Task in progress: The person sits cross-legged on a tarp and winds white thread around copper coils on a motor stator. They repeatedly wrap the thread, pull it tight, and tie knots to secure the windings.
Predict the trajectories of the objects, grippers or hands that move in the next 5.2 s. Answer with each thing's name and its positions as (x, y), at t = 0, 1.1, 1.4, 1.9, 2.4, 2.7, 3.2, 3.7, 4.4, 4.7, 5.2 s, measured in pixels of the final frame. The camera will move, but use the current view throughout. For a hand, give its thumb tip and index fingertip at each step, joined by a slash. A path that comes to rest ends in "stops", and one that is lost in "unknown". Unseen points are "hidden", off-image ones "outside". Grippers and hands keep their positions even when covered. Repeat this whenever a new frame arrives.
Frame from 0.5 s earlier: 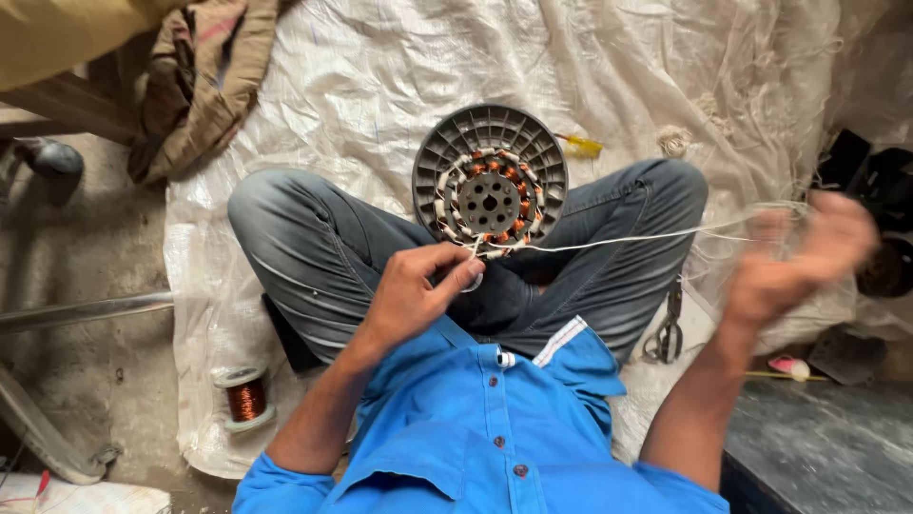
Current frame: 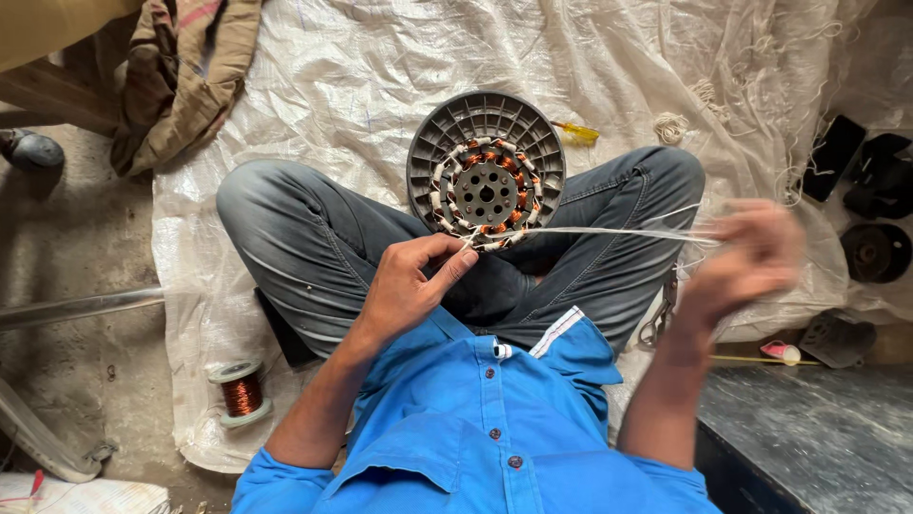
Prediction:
white thread: (606, 231) (503, 238) (498, 238) (489, 192) (492, 191) (483, 186) (525, 253) (558, 236) (461, 281) (445, 292) (528, 291)
left hand: (472, 255)/(468, 247) (472, 238)/(474, 205) (473, 250)/(473, 225) (480, 249)/(474, 231) (481, 250)/(477, 227) (484, 255)/(481, 224) (474, 263)/(477, 226) (469, 259)/(479, 226) (456, 254)/(468, 224) (457, 257)/(468, 224) (473, 315)/(470, 291)
right hand: (767, 234)/(713, 213) (486, 260)/(496, 254) (485, 264)/(486, 259) (476, 199)/(484, 195) (478, 204)/(494, 199) (472, 198)/(488, 189) (567, 271)/(564, 260) (582, 238)/(598, 203) (452, 307)/(446, 288) (434, 329)/(441, 318) (597, 280)/(595, 281)

